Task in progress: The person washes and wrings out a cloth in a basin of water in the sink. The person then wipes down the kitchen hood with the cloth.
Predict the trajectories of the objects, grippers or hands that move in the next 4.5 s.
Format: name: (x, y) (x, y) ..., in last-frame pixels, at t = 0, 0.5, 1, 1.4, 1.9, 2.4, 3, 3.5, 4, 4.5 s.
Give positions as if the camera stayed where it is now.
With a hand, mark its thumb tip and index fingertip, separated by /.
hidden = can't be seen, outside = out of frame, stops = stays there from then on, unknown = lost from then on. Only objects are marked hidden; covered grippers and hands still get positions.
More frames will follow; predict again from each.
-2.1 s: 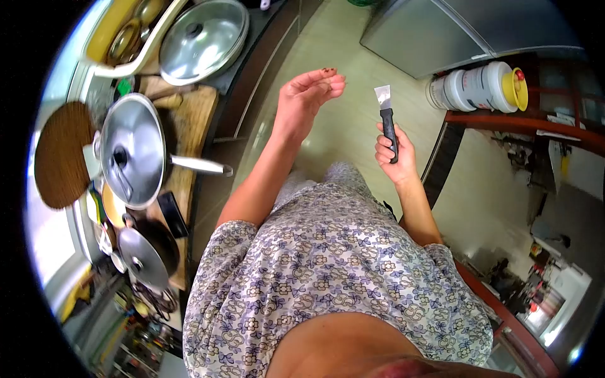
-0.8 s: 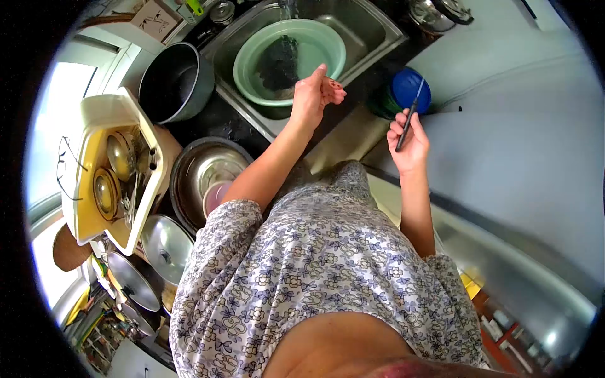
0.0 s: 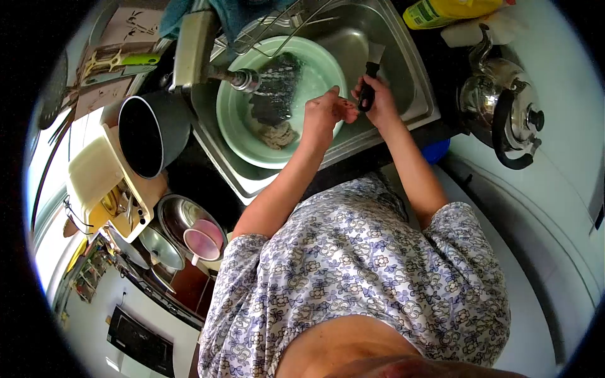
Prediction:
metal scraper with black handle: (371, 76) (366, 70) (361, 68) stops
left hand: (334, 89)/(349, 104) (329, 98)/(340, 112) (310, 61)/(332, 69) (346, 43)/(356, 38) (369, 57)/(375, 55) (356, 75)/(361, 68) (353, 57)/(366, 51) (361, 77)/(369, 73) (345, 69)/(370, 58) (350, 65)/(376, 65)
right hand: (367, 76)/(364, 78) (362, 73)/(373, 74) (334, 79)/(331, 70) (363, 60)/(354, 54) (387, 51)/(375, 47) (305, 92)/(313, 91) (340, 43)/(352, 51) (300, 92)/(307, 92) (349, 78)/(349, 69) (384, 51)/(376, 44)

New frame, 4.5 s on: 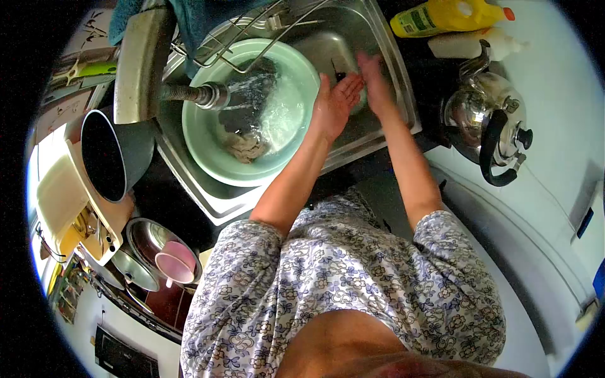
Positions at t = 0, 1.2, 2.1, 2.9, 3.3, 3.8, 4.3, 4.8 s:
metal scraper with black handle: (339, 75) (339, 75) (339, 75) (355, 89) (346, 97) (343, 103) (348, 99) (344, 90)
left hand: (329, 75)/(357, 75) (288, 80)/(284, 75) (311, 87)/(311, 80) (349, 65)/(355, 66) (329, 83)/(327, 80) (316, 72)/(324, 81) (280, 93)/(294, 95) (322, 75)/(329, 67)
right hand: (367, 60)/(358, 51) (379, 64)/(361, 57) (342, 72)/(347, 73) (350, 69)/(342, 76) (342, 82)/(335, 92) (338, 90)/(333, 102) (345, 85)/(332, 94) (347, 77)/(334, 82)

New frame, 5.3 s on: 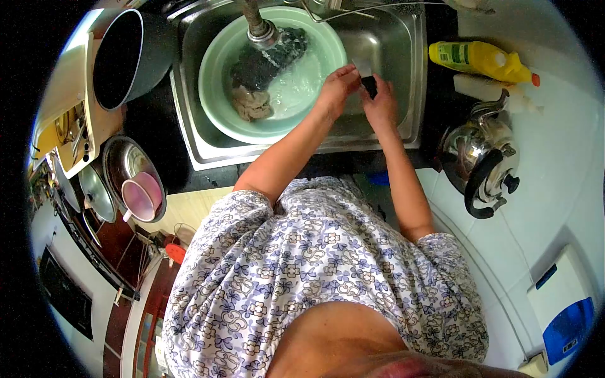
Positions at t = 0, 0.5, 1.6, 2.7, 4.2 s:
metal scraper with black handle: (369, 85) (358, 78) (323, 82) (278, 38) (123, 74)
left hand: (355, 73)/(354, 64) (283, 75)/(286, 75) (310, 83)/(318, 80) (262, 33)/(282, 32) (224, 109)/(233, 109)
right hand: (363, 89)/(377, 75) (348, 85)/(365, 71) (318, 93)/(328, 73) (286, 60)/(296, 40) (132, 87)/(141, 66)

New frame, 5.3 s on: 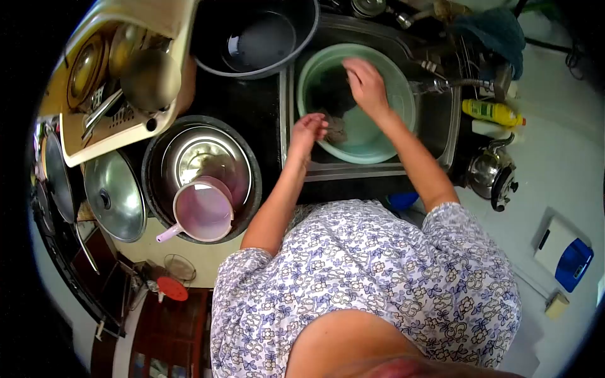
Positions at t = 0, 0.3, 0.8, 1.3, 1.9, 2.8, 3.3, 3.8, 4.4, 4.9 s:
bunch of dark grey and beige cloths: (330, 97) (330, 97) (339, 107) (356, 107) (339, 98) (358, 98) (342, 91) (343, 98) (360, 111) (338, 88)
left hand: (318, 117)/(323, 117) (319, 111)/(317, 109) (327, 95)/(316, 100) (352, 100)/(361, 100) (319, 94)/(309, 91) (355, 101)/(366, 94) (332, 83)/(323, 66) (331, 77)/(333, 84) (362, 92)/(373, 94) (334, 87)/(314, 82)
right hand: (351, 71)/(346, 62) (377, 107)/(384, 93) (349, 112)/(351, 96) (362, 126)/(369, 113) (365, 101)/(370, 84) (359, 112)/(366, 99) (368, 102)/(372, 83) (362, 101)/(358, 86) (370, 87)/(367, 90) (353, 96)/(362, 84)

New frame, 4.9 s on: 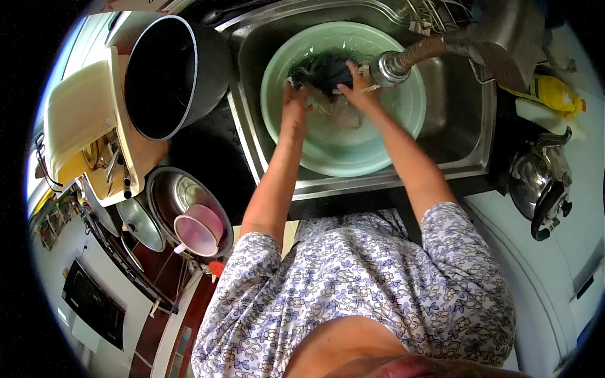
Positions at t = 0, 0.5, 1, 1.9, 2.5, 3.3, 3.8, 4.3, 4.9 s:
bunch of dark grey and beige cloths: (326, 79) (339, 88) (331, 89) (318, 105) (328, 75) (325, 109) (352, 102) (327, 88) (340, 116)
left hand: (303, 88)/(289, 83) (334, 110)/(320, 95) (301, 99)/(307, 96) (300, 92)/(315, 89) (330, 98)/(321, 80) (305, 99)/(321, 88) (338, 101)/(338, 91) (302, 92)/(290, 93) (315, 103)/(323, 96)
right hand: (345, 85)/(353, 69) (362, 92)/(361, 83) (349, 113)/(347, 93) (316, 125)/(328, 103) (340, 102)/(339, 78) (307, 145)/(307, 122) (352, 72)/(349, 76) (352, 101)/(342, 76) (371, 125)/(355, 102)

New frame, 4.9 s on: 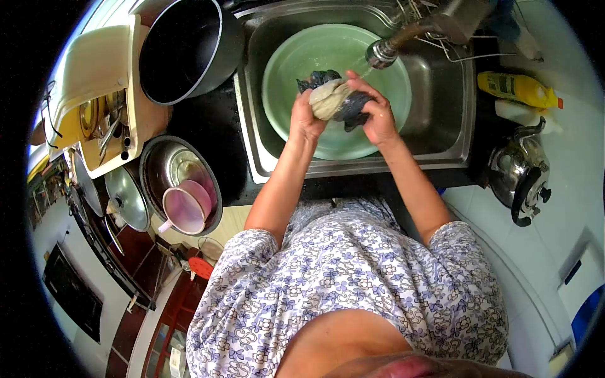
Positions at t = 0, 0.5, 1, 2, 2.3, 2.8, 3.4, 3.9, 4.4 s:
bunch of dark grey and beige cloths: (336, 98) (356, 95) (334, 107) (350, 112) (355, 122) (329, 116) (355, 110) (325, 108) (324, 109)
left hand: (314, 87)/(321, 82) (371, 111)/(342, 94) (321, 98)/(333, 94) (354, 96)/(349, 90) (369, 108)/(366, 93) (302, 97)/(329, 95) (364, 103)/(352, 104) (288, 88)/(309, 84) (307, 108)/(307, 94)
right hand: (362, 106)/(350, 85) (377, 86)/(353, 78) (350, 88)/(347, 74) (367, 94)/(354, 90) (359, 92)/(345, 92) (327, 125)/(328, 106) (362, 99)/(352, 97) (354, 92)/(338, 89) (356, 98)/(353, 94)

